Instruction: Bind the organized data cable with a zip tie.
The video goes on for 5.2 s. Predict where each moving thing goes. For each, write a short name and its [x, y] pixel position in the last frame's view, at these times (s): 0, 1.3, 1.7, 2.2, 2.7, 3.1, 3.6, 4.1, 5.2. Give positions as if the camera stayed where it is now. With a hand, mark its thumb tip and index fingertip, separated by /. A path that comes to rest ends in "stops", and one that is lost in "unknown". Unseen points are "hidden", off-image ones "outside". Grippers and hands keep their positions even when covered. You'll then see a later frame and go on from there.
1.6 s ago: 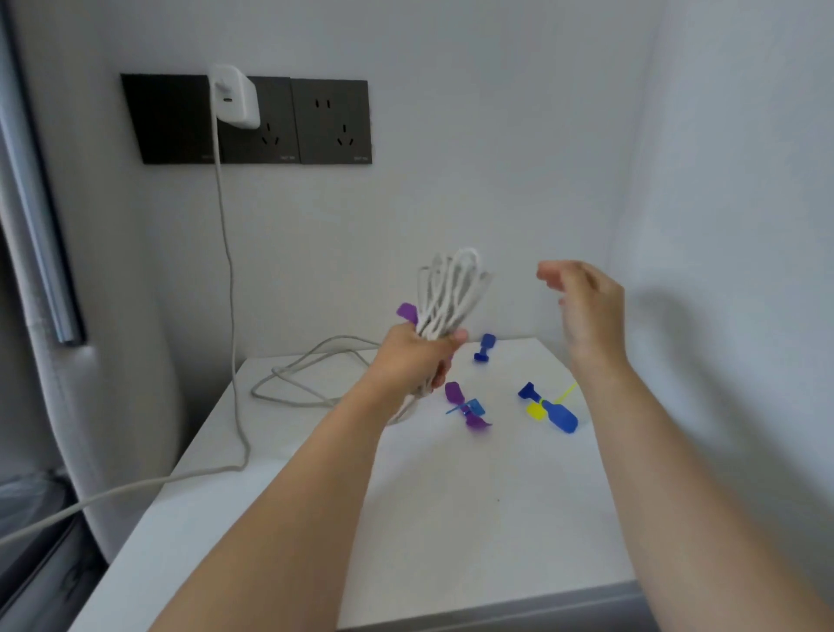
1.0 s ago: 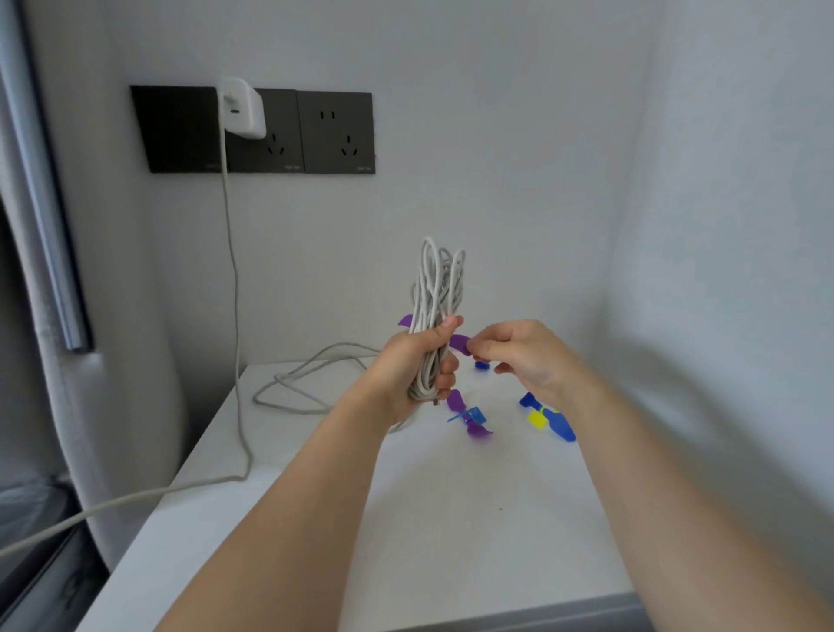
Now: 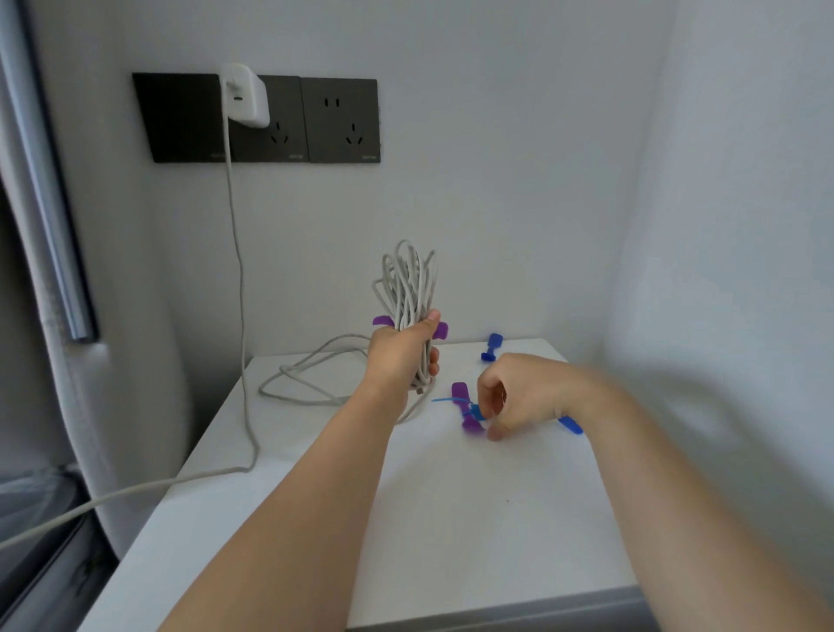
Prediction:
coiled white cable bundle: [410, 317] [375, 310] [391, 308] [410, 311] [428, 313] [443, 317] [427, 319] [421, 309] [432, 309]
purple strap with blue zip tie: [468, 409] [441, 396] [485, 363] [494, 356] [499, 371] [500, 383] [490, 356] [449, 304] [463, 321]
left hand: [436, 312]/[443, 334] [398, 302]/[412, 323] [415, 300]/[433, 322] [435, 308]/[448, 329] [452, 314]/[462, 339] [465, 321]/[466, 342] [448, 312]/[464, 332] [439, 311]/[458, 324] [459, 303]/[472, 300]
right hand: [486, 437]/[483, 415] [441, 393]/[450, 402] [476, 333]/[485, 343] [481, 338]/[483, 338] [469, 339]/[467, 332] [462, 346]/[469, 354] [493, 331]/[481, 322] [472, 319]/[474, 319] [473, 320]/[482, 313]

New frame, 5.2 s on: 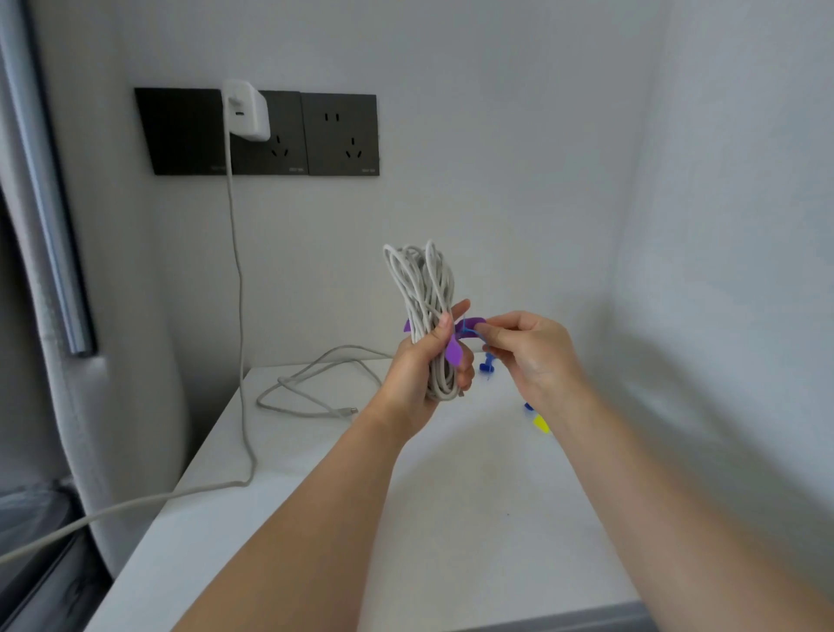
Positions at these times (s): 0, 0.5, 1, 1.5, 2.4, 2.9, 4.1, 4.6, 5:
coiled white cable bundle: [431, 321] [439, 323] [411, 335] [427, 347] [449, 360] [431, 353] [438, 355] [450, 362] [470, 387]
purple strap with blue zip tie: [461, 332] [467, 344] [446, 352] [457, 359] [468, 374] [454, 384] [459, 366] [463, 383] [474, 404]
left hand: [458, 315]/[470, 311] [461, 322]/[474, 311] [429, 320]/[447, 345] [447, 335]/[454, 366] [478, 401]/[447, 395] [460, 370]/[436, 376] [461, 393]/[440, 378] [449, 384]/[433, 386] [466, 400]/[449, 386]
right hand: [471, 332]/[480, 325] [469, 338]/[463, 337] [458, 358]/[443, 315] [459, 349]/[458, 345] [468, 354]/[466, 355] [539, 330]/[494, 319] [461, 351]/[459, 352] [465, 364]/[462, 372] [475, 383]/[478, 388]

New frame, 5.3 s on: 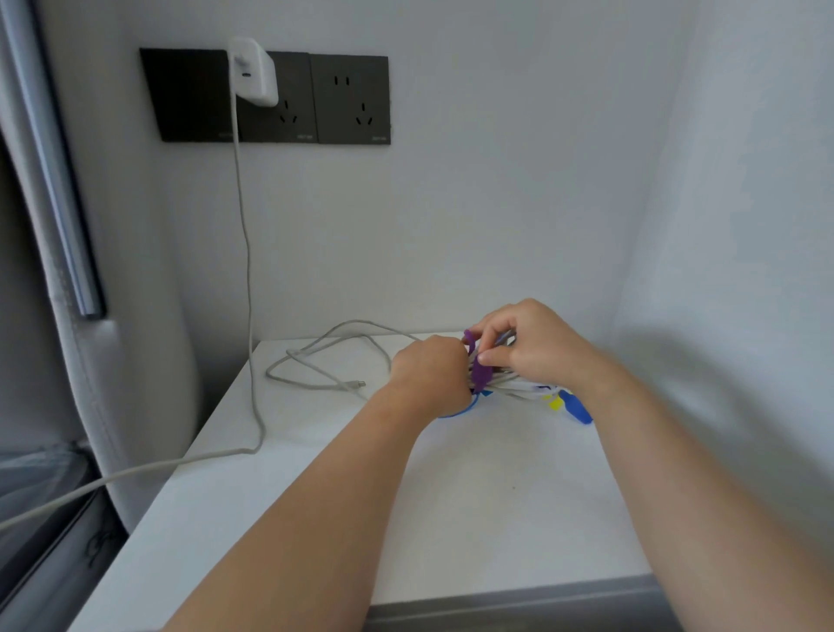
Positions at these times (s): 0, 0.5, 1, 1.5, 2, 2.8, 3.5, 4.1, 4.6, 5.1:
coiled white cable bundle: [482, 365] [480, 364] [478, 358] [480, 359] [479, 363] [495, 325] [492, 322] [506, 331] [500, 318] [487, 315]
purple strap with blue zip tie: [481, 378] [478, 368] [475, 362] [475, 363] [474, 370] [491, 322] [483, 311] [494, 316] [485, 294] [479, 299]
left hand: [472, 374]/[458, 369] [460, 383]/[451, 378] [465, 381]/[460, 383] [460, 381]/[453, 379] [462, 373]/[456, 370] [476, 322]/[485, 342] [468, 320]/[474, 342] [476, 315]/[484, 346] [465, 297]/[486, 310] [458, 297]/[480, 308]
right hand: [480, 360]/[479, 363] [477, 344]/[472, 346] [472, 335]/[465, 340] [474, 336]/[468, 326] [470, 349]/[471, 354] [510, 302]/[506, 309] [496, 286]/[473, 317] [502, 292]/[503, 325] [503, 286]/[477, 309] [500, 283]/[502, 324]

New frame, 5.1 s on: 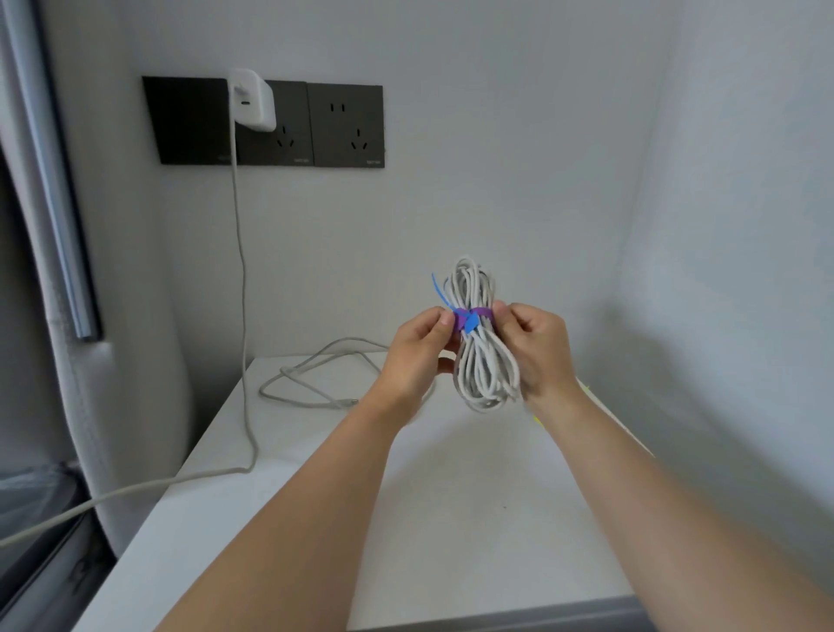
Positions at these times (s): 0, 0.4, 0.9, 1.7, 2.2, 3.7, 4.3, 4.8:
coiled white cable bundle: [478, 334] [463, 337] [449, 351] [480, 372] [505, 338] [444, 337] [433, 346] [433, 346]
purple strap with blue zip tie: [470, 318] [457, 325] [457, 343] [485, 364] [516, 333] [449, 333] [444, 344] [444, 344]
loose white data cable: [325, 373] [325, 373] [325, 373] [325, 373] [325, 373] [288, 380] [281, 390] [336, 399]
left hand: [450, 316]/[471, 327] [438, 327]/[456, 332] [436, 325]/[445, 336] [461, 345]/[469, 359] [417, 399]/[404, 384] [384, 380]/[382, 370] [358, 354]/[373, 352] [325, 360]/[339, 344]
right hand: [490, 302]/[493, 343] [480, 309]/[492, 351] [470, 295]/[464, 333] [483, 315]/[484, 321] [544, 313]/[546, 323] [469, 322]/[467, 326] [404, 382]/[409, 395] [433, 421]/[442, 425]

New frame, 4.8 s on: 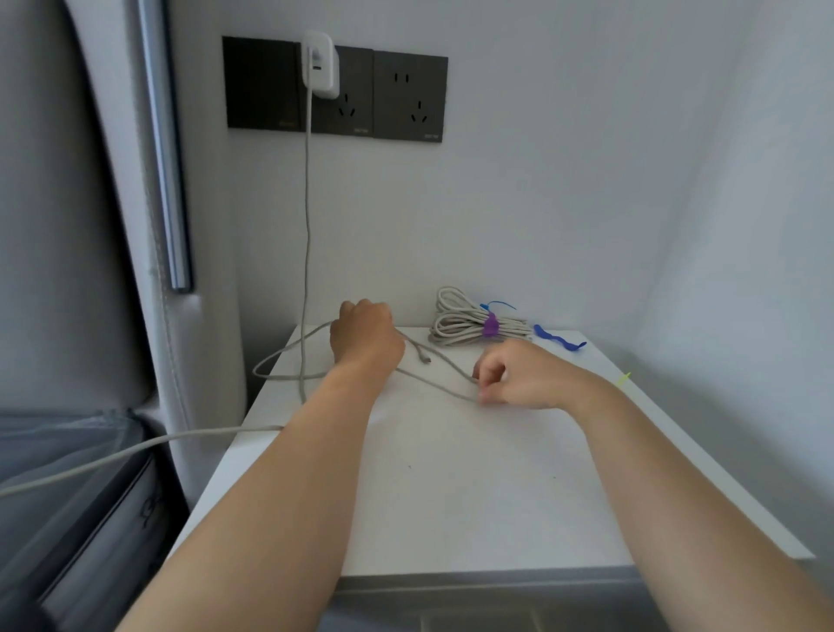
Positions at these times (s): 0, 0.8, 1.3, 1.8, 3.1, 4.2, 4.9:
loose white data cable: [404, 365] [415, 388] [418, 419] [452, 426] [457, 377] [485, 364] [487, 355]
left hand: [374, 331]/[385, 316] [405, 348]/[419, 347] [386, 303]/[402, 303] [467, 302]/[463, 306] [413, 309]/[397, 275] [492, 316]/[488, 343] [497, 337]/[485, 350]
right hand: [477, 395]/[489, 399] [502, 379]/[484, 379] [486, 372]/[495, 382] [499, 310]/[493, 320] [569, 277]/[563, 279] [528, 298]/[517, 298] [520, 292]/[507, 287]

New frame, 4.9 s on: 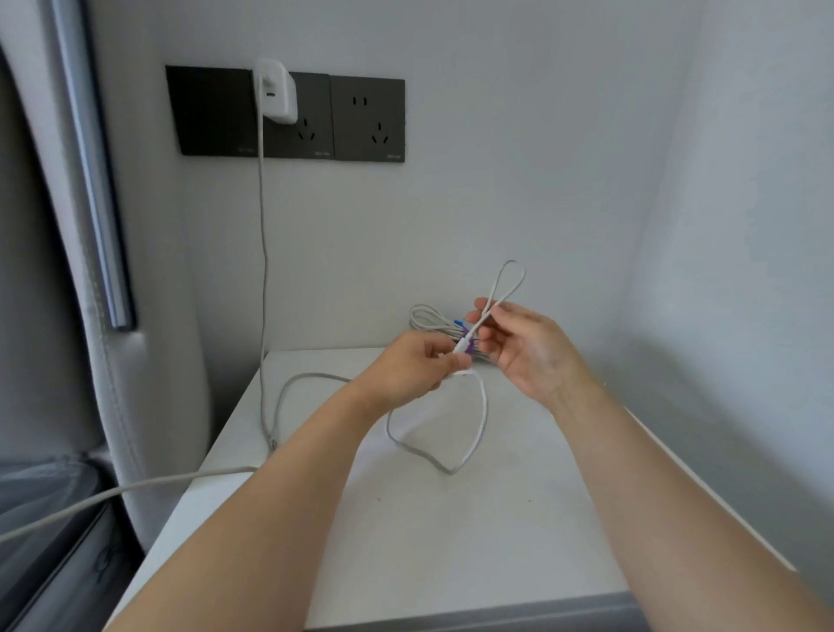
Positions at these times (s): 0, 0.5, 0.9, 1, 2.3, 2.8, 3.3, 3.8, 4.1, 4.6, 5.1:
loose white data cable: [447, 379] [444, 368] [441, 381] [443, 380] [428, 345] [456, 333] [464, 346] [457, 382] [464, 371] [460, 372] [468, 378]
left hand: [467, 355]/[455, 369] [420, 333]/[399, 368] [339, 353]/[347, 351] [359, 340]/[376, 326] [365, 362]/[376, 351] [444, 345]/[436, 348] [450, 330]/[470, 351] [407, 321]/[414, 329] [424, 330]/[431, 332] [431, 329]/[432, 329] [433, 348]/[433, 342]
right hand: [489, 309]/[475, 305] [552, 301]/[546, 293] [566, 303]/[562, 301] [561, 305]/[558, 301] [537, 309]/[533, 297] [549, 304]/[556, 291] [536, 317]/[538, 290] [501, 357]/[488, 365] [472, 374]/[464, 379] [465, 376]/[455, 387] [464, 368]/[455, 391]

